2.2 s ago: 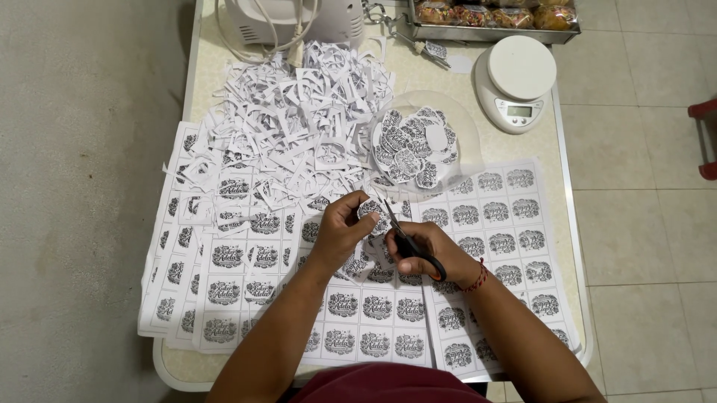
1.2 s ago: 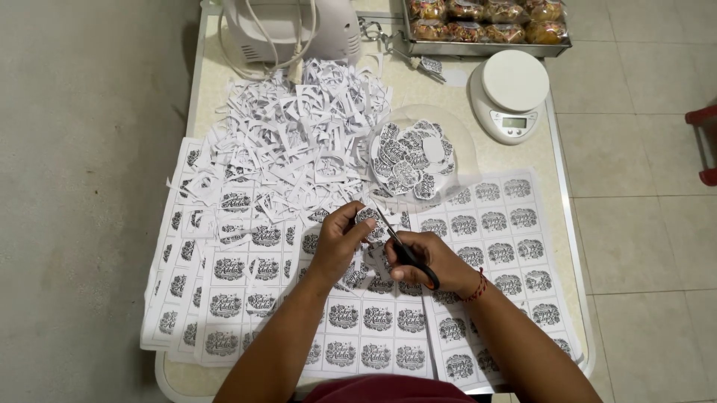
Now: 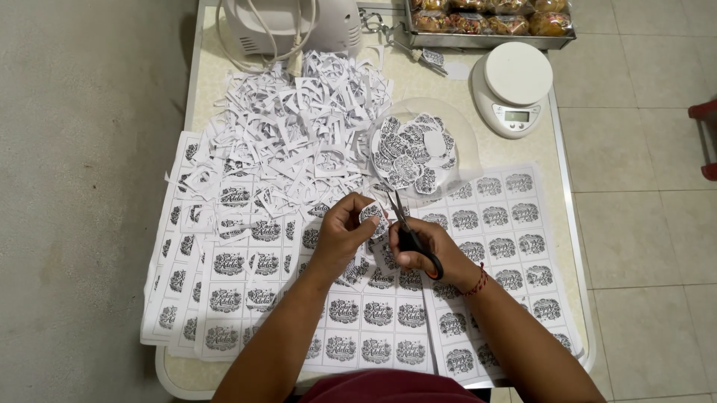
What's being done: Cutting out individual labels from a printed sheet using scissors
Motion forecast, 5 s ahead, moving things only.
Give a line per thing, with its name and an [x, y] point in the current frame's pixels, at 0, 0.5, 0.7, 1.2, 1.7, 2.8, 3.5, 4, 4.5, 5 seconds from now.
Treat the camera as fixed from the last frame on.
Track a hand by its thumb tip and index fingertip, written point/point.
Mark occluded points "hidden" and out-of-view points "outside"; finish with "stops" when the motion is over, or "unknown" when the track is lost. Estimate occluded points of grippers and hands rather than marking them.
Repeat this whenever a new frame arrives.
rounded printed paper label: [374, 218] [376, 220] [377, 222] [377, 221] [378, 220] [378, 215] [372, 206] [365, 205] stops
left hand: [375, 218]/[364, 222] [382, 217]/[363, 192] [382, 221]/[363, 190] [382, 222]/[363, 190] [381, 219]/[371, 198] [382, 212]/[374, 197] [375, 206]/[376, 187] [367, 202]/[359, 181] [371, 208]/[351, 177] [371, 209]/[347, 174]

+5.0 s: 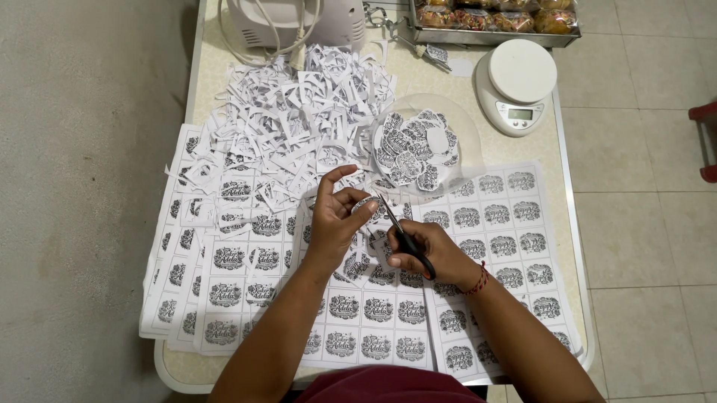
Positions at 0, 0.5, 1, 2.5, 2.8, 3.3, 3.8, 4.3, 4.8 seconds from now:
black-handled scissors: [404, 238] [405, 239] [409, 230] [392, 255] [391, 256] [394, 250] [414, 240] [437, 210] [429, 216]
square printed paper label: hidden hidden hidden hidden hidden hidden [388, 251] [402, 221] [392, 228]
left hand: [373, 207]/[350, 171] [370, 205]/[348, 171] [371, 198]/[366, 181] [337, 192]/[338, 186] [338, 191]/[339, 185] [340, 192]/[341, 186] [350, 197]/[353, 192] [397, 233]/[394, 218] [398, 236]/[399, 226]
right hand: [387, 259]/[392, 249] [387, 260]/[392, 250] [392, 252]/[392, 242] [383, 276]/[381, 238] [384, 278]/[383, 243] [391, 265]/[386, 238] [396, 245]/[398, 229] [412, 225]/[419, 211] [408, 228]/[415, 215]

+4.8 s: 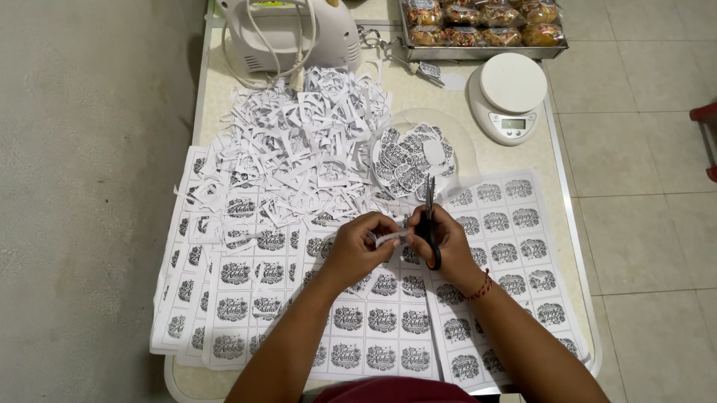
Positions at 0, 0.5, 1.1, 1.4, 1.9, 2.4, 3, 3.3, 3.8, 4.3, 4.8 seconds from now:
black-handled scissors: [427, 224] [422, 227] [417, 232] [431, 224] [424, 223] [415, 230] [403, 241] [401, 244] [401, 243] [404, 245] [427, 219]
square printed paper label: [391, 237] [378, 226] [386, 233] [396, 237] [384, 227] [377, 220] [366, 209] [366, 210] [371, 220] [365, 216] [380, 234]
left hand: [396, 245]/[397, 235] [377, 220]/[376, 215] [385, 233]/[378, 229] [396, 250]/[390, 246] [386, 237]/[390, 225] [383, 229]/[386, 220] [373, 215]/[374, 219] [376, 220]/[375, 221] [378, 227]/[376, 232] [373, 217]/[372, 216] [388, 230]/[385, 228]
right hand: [406, 237]/[413, 224] [399, 240]/[405, 223] [396, 245]/[403, 232] [405, 234]/[410, 222] [401, 235]/[405, 217] [391, 244]/[396, 225] [387, 259]/[389, 244] [385, 261]/[386, 249] [384, 263]/[388, 249] [387, 264]/[389, 252] [401, 232]/[411, 216]

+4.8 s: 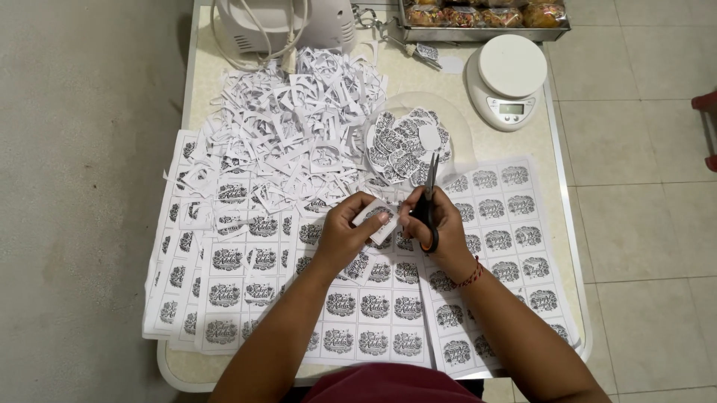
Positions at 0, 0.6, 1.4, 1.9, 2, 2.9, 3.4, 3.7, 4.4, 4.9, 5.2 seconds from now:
black-handled scissors: [426, 205] [431, 206] [400, 228] [398, 237] stops
square printed paper label: [378, 219] [379, 208] [356, 201] [367, 202] [362, 199] [359, 209] [357, 206] [356, 205] [357, 205] [364, 209] [365, 210]
left hand: [386, 216]/[383, 213] [377, 218]/[378, 211] [361, 204]/[364, 213] [374, 209]/[373, 212] [370, 205]/[370, 206] [375, 211]/[371, 212] [374, 213]/[370, 218] [369, 211]/[367, 215] [367, 199]/[370, 205] [368, 201]/[368, 210] [375, 204]/[376, 211]
right hand: [399, 218]/[409, 202] [406, 213]/[416, 196] [388, 249]/[384, 240] [384, 259]/[384, 245] [382, 260]/[383, 245] [380, 262]/[382, 246] [381, 261]/[384, 244] stops

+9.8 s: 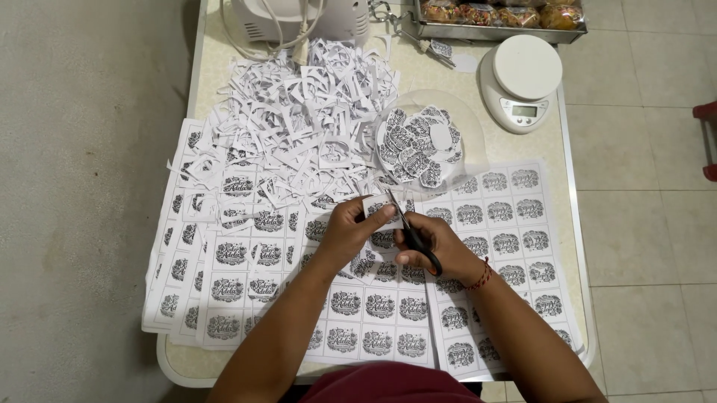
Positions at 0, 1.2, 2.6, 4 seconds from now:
square printed paper label: [382, 213] [392, 212] [381, 198] [373, 187]
left hand: [396, 204]/[391, 220] [390, 207]/[387, 217] [371, 195]/[368, 192] [372, 193]/[365, 189]

